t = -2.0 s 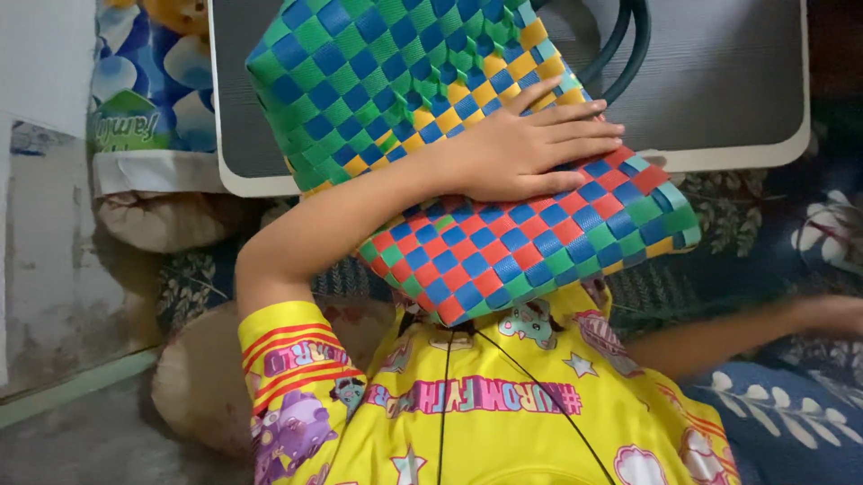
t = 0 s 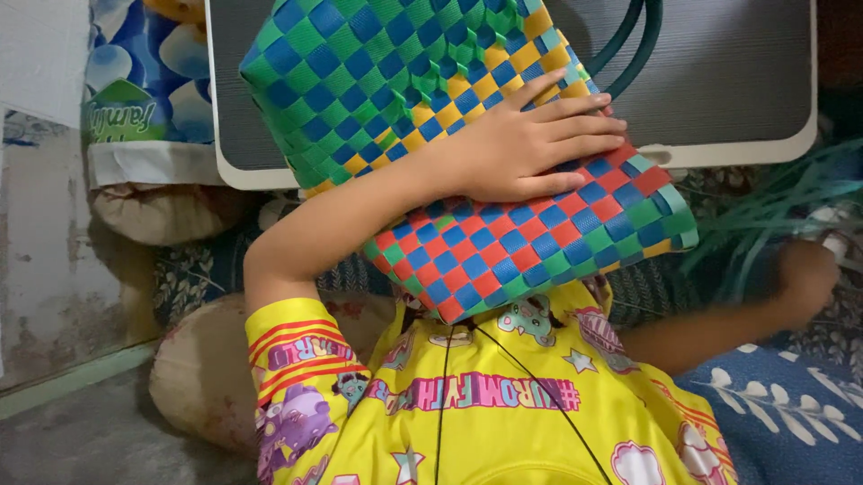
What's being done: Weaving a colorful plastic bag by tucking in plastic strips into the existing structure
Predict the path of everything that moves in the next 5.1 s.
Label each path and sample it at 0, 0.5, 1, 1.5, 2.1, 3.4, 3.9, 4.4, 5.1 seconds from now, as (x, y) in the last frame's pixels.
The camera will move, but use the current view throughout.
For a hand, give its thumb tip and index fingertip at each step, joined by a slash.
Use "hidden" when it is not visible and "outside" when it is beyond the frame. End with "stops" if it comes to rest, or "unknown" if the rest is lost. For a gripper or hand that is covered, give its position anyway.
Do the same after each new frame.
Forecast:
multicolored woven plastic bag: (461, 124) (455, 116) (476, 116) (495, 91) (494, 67) (496, 70) (503, 62) stops
teal plastic strip: hidden hidden (821, 277) (583, 270) (658, 196) (678, 173) (742, 229) (711, 214) (656, 283)
bunch of teal plastic strips: (782, 216) (830, 216) stops
left hand: (583, 181)/(624, 140) (579, 176)/(620, 136) (572, 146)/(622, 121) (468, 304)/(525, 266) (512, 238)/(509, 179) (510, 243)/(509, 182) (587, 307)/(589, 288) (596, 289)/(615, 278) (593, 280)/(616, 267)

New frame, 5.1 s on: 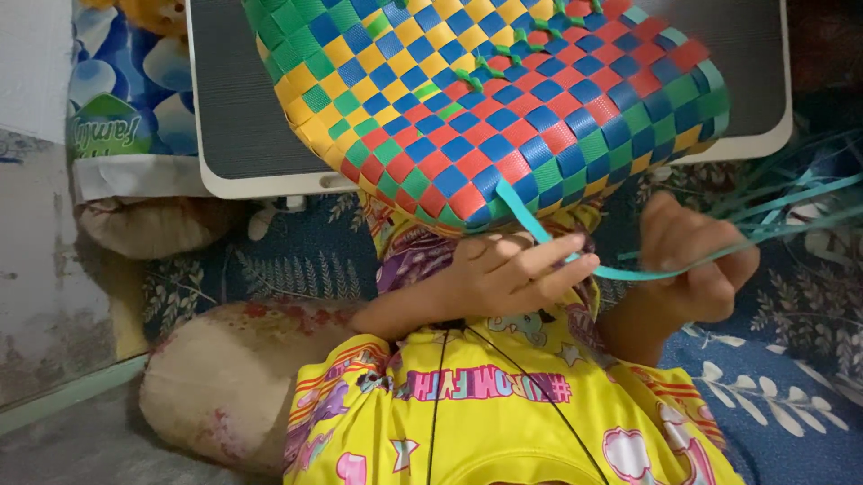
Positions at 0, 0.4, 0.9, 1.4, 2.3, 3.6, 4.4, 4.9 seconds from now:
multicolored woven plastic bag: (475, 65) (475, 65) (475, 65) (475, 65) (475, 63) (391, 82) stops
teal plastic strip: (634, 275) (625, 271) (645, 282) (670, 240) (596, 215) (601, 174) (622, 150) (601, 186)
left hand: (574, 275)/(595, 260) (576, 283)/(584, 261) (547, 295)/(570, 285) (534, 260)/(533, 233) (541, 227)/(505, 198) (397, 231)/(387, 218) (396, 233)/(388, 220) (388, 235)/(385, 234)
right hand: (699, 267)/(674, 272) (640, 267)/(651, 262) (606, 289)/(576, 287) (643, 239)/(615, 266) (625, 230)/(613, 219) (612, 178)/(602, 205) (623, 158)/(618, 209) (609, 202)/(608, 210)

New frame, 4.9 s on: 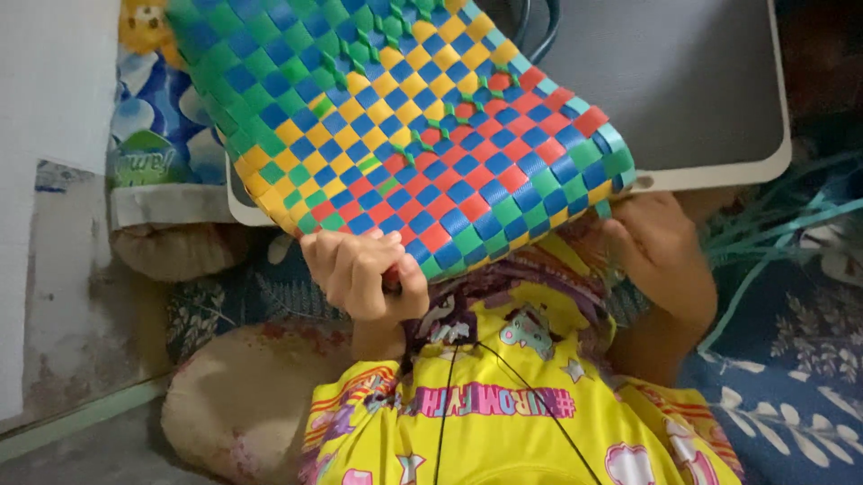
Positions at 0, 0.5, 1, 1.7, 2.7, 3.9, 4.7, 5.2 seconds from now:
multicolored woven plastic bag: (405, 119) (400, 124) (400, 126) (402, 123) (422, 132) (432, 129) (439, 129) (442, 129)
teal plastic strip: (604, 210) (622, 192) (599, 225) (594, 222) (668, 190) (622, 213) (618, 228) (632, 231)
left hand: (400, 257)/(396, 256) (397, 265)/(393, 262) (396, 262)/(395, 255) (397, 262)/(396, 255) (426, 271)/(420, 261) (418, 257)/(418, 253) (409, 258)/(408, 262) (411, 264)/(414, 260)
right hand: (612, 225)/(613, 232) (625, 214)/(619, 214) (598, 236)/(604, 241) (629, 223)/(631, 231) (650, 211)/(698, 209) (660, 220)/(638, 217) (642, 236)/(631, 243) (651, 233)/(632, 244)

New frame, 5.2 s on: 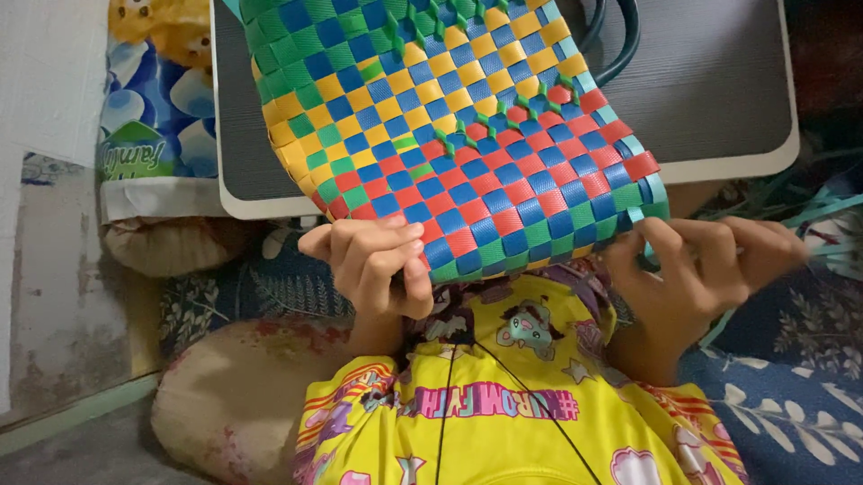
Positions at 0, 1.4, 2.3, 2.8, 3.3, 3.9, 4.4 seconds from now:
teal plastic strip: (639, 226) (629, 207) (633, 217) (630, 201) (635, 199) (620, 166) (632, 155)
left hand: (409, 260)/(412, 257) (415, 250)/(418, 244) (416, 256)/(419, 249) (422, 250)/(422, 246) (418, 250)/(421, 241) (416, 252)/(419, 243) (428, 269)/(426, 254)
right hand: (658, 229)/(639, 241) (635, 203)/(640, 213) (633, 209)/(637, 222) (630, 226)/(634, 182) (637, 223)/(640, 198) (628, 176)/(639, 134) (631, 95)/(641, 109)

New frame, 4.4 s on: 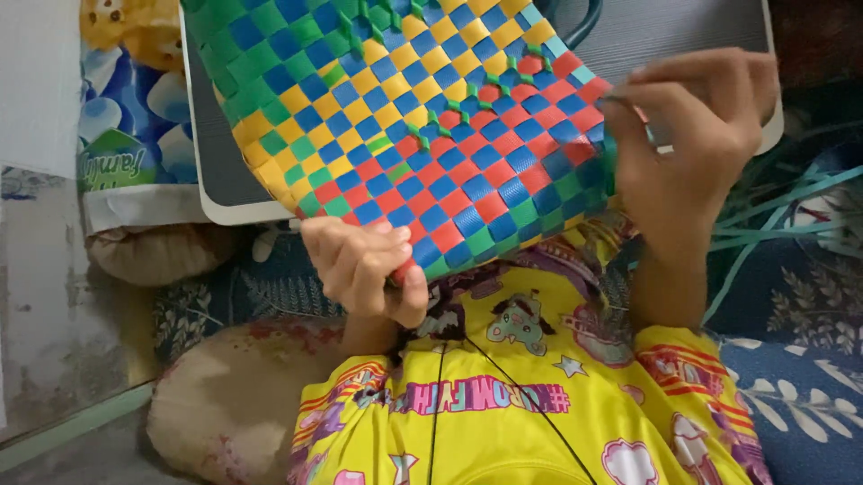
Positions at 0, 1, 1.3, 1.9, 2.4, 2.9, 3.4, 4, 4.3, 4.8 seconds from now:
multicolored woven plastic bag: (415, 108) (431, 117) (432, 117) (432, 115) (432, 116) (433, 114) (435, 113) (425, 118) stops
teal plastic strip: (611, 141) (631, 143) (620, 203) (610, 172) (594, 252) (595, 258) (629, 164) (601, 260) (598, 264) (596, 268)
left hand: (407, 269)/(406, 253) (418, 263)/(422, 256) (420, 262)/(424, 255) (424, 258)/(428, 251) (427, 259)/(428, 251) (424, 258)/(427, 248) (428, 258)/(427, 249) (427, 254)/(428, 247) (426, 256)/(429, 245) (420, 254)/(421, 249)
right hand: (607, 80)/(618, 94) (649, 163)/(637, 157) (651, 216)/(639, 210) (625, 183)/(617, 181) (637, 160)/(622, 155) (615, 165)/(601, 154) (615, 160)/(626, 140) (591, 163)/(602, 168) (581, 169)/(588, 167) (590, 167)/(596, 170)

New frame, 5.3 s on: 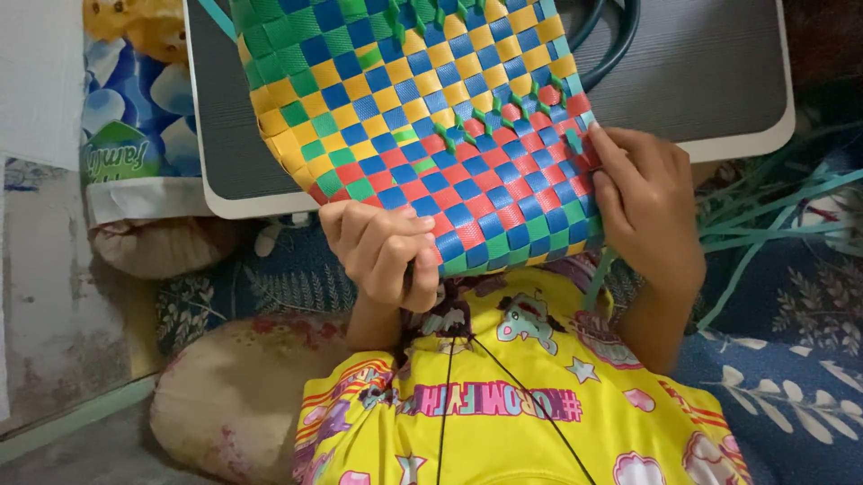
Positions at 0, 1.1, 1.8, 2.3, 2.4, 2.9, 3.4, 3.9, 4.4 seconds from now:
multicolored woven plastic bag: (434, 110) (430, 110) (437, 114) (439, 118) (440, 118) (443, 119) (458, 122) (472, 129) (480, 132)
teal plastic strip: (599, 276) (606, 279) (591, 143) (594, 142) (596, 143) (621, 116) (616, 142) (626, 169) (648, 189)
left hand: (422, 250)/(424, 242) (402, 252)/(409, 239) (426, 255)/(418, 250) (411, 258)/(407, 259) (407, 261)/(409, 251) (409, 256)/(410, 250) (413, 261)/(414, 251) (421, 269)/(422, 257) (423, 271)/(426, 256)
right hand: (600, 171)/(593, 127) (565, 158)/(554, 108) (590, 120)/(607, 115) (609, 100)/(622, 89) (606, 113)/(633, 87) (599, 147)/(634, 96) (613, 146)/(622, 121) (629, 171)/(629, 157) (630, 184)/(645, 176)

